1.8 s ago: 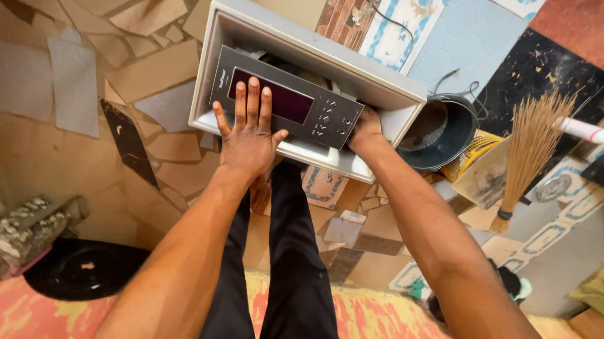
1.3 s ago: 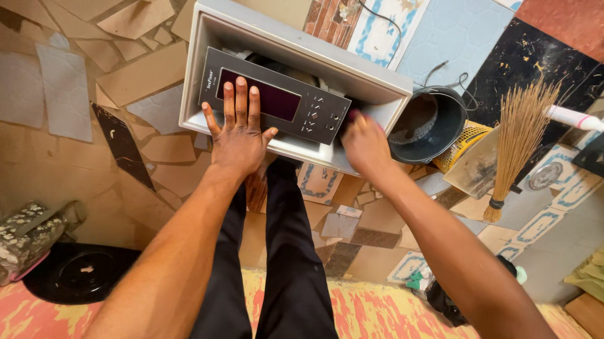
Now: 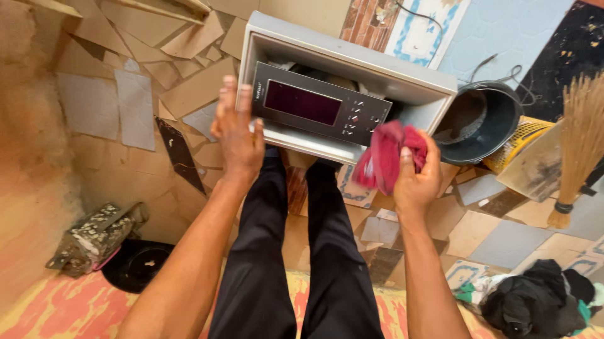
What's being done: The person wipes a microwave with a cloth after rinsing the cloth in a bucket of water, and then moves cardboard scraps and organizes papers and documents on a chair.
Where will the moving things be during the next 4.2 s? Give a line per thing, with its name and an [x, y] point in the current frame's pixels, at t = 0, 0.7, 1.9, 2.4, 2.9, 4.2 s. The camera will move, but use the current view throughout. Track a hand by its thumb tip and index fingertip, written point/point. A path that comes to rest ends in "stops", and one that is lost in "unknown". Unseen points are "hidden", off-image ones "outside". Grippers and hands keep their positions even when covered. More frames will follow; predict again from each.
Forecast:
red cloth: [389, 155] [253, 90] [394, 92] [464, 159] [464, 123] [464, 123]
purple cloth: hidden hidden hidden [408, 160] [408, 160] [422, 200]
left hand: [265, 121]/[247, 89] [199, 102]/[236, 95] [261, 125]/[233, 89] [361, 157]/[382, 134] [423, 176]/[429, 154] [411, 201]/[420, 193]
right hand: [397, 149]/[410, 132] [202, 102]/[196, 78] [395, 96]/[394, 87] [486, 159]/[501, 158] [423, 160]/[422, 158] [419, 218]/[420, 209]

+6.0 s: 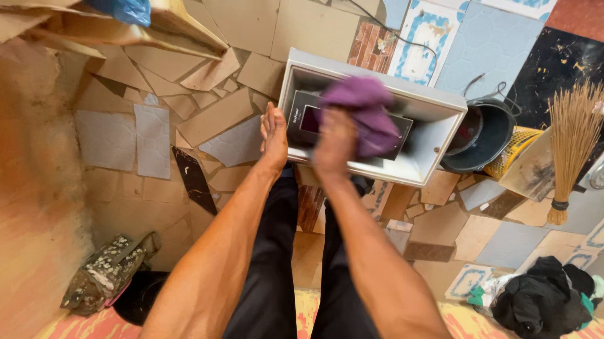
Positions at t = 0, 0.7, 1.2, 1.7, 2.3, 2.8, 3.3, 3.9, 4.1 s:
purple cloth: [363, 113] [411, 109] [357, 90] [353, 64] [328, 154] [364, 170] [404, 179] [435, 141] [452, 134]
left hand: [276, 115]/[268, 105] [286, 112]/[274, 103] [287, 115]/[274, 107] [265, 108]/[272, 102] [257, 133]/[256, 128] [241, 142]/[259, 134] [305, 176]/[305, 151] [348, 175]/[320, 130] [350, 175]/[319, 129]
right hand: [334, 122]/[337, 106] [390, 106]/[391, 101] [368, 84]/[354, 70] [324, 70]/[327, 53] [320, 177]/[310, 163] [341, 177]/[339, 161] [409, 191]/[410, 175] [406, 153]/[405, 143] [415, 141]/[415, 137]

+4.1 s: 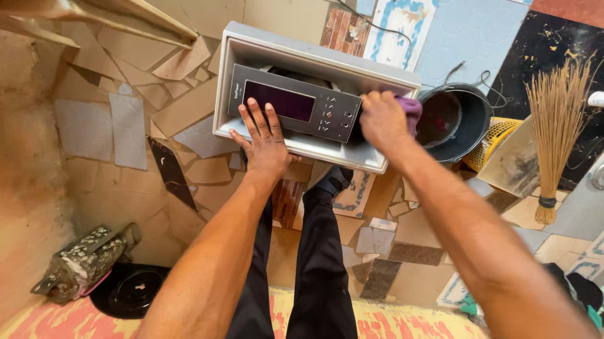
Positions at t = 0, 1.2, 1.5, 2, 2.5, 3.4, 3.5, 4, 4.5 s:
purple cloth: [408, 113] [334, 111] [240, 65] [340, 130] [280, 141] [379, 202] [382, 198] [382, 165] [382, 165]
left hand: [301, 157]/[262, 106] [279, 165]/[264, 107] [199, 110]/[201, 85] [241, 132]/[209, 94] [250, 136]/[209, 92] [339, 188]/[348, 160] [340, 186]/[347, 160] [338, 184]/[345, 159] [241, 137]/[229, 119]
right hand: [369, 121]/[371, 117] [340, 106]/[333, 88] [208, 87]/[203, 72] [344, 170]/[337, 155] [271, 160]/[270, 134] [391, 207]/[399, 198] [392, 203]/[401, 193] [396, 168]/[397, 166] [333, 111]/[333, 108]

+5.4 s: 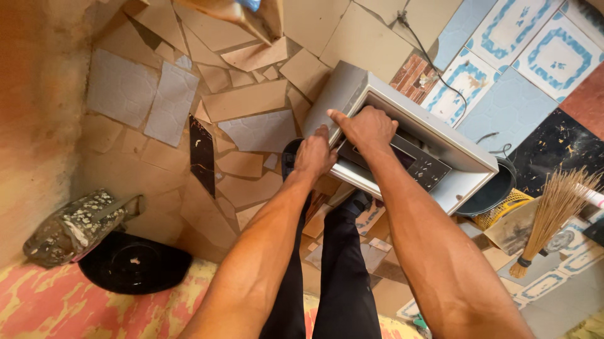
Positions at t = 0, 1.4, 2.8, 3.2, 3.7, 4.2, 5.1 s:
silver box appliance with display panel (microwave): [396, 146] [321, 154] [404, 155] [401, 152] [291, 183] [96, 223] [51, 223]
left hand: [334, 152]/[323, 131] [355, 205]/[315, 178] [351, 152]/[318, 129] [348, 148]/[319, 123] [220, 156]/[199, 144] [1, 211]/outside [23, 222]/outside
right hand: [331, 115]/[362, 122] [338, 176]/[345, 151] [446, 177]/[471, 169] [443, 182]/[452, 179] [346, 208]/[364, 201] [181, 229]/[202, 230] [150, 240]/[155, 242]

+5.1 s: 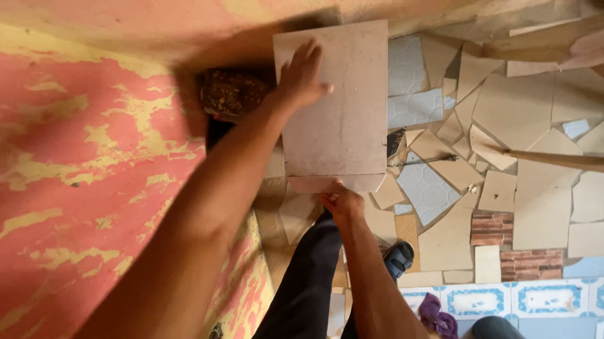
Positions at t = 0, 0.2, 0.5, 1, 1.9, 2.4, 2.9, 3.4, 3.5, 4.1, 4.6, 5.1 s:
silver box appliance with display panel (microwave): [333, 106] [334, 107] [342, 111] [331, 99] [326, 98] [319, 97] [329, 103] stops
left hand: [330, 88]/[317, 47] [317, 142]/[278, 111] [322, 158]/[281, 140] [319, 156]/[281, 146] [319, 163]/[295, 165] [379, 193]/[391, 172] [398, 218]/[402, 205] outside/[599, 321] outside outside outside outside
right hand: [340, 183]/[335, 186] [371, 181]/[390, 181] [356, 152]/[398, 123] [354, 140]/[386, 101] [351, 170]/[386, 144] [424, 210]/[438, 199] [486, 283]/[484, 269] outside outside outside outside outside

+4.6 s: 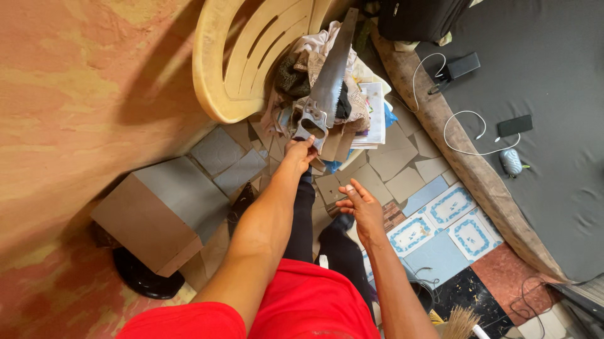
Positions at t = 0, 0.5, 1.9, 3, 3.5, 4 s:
hand saw: [328, 83] [323, 108] [302, 191] [169, 327] [120, 311] [116, 244]
left hand: [313, 137]/[309, 137] [297, 179]/[297, 173] [293, 299]/[289, 286] outside outside [68, 275]/[68, 272]
right hand: [350, 188]/[352, 180] [369, 174]/[368, 161] [325, 166]/[312, 168] outside outside outside/[31, 316]

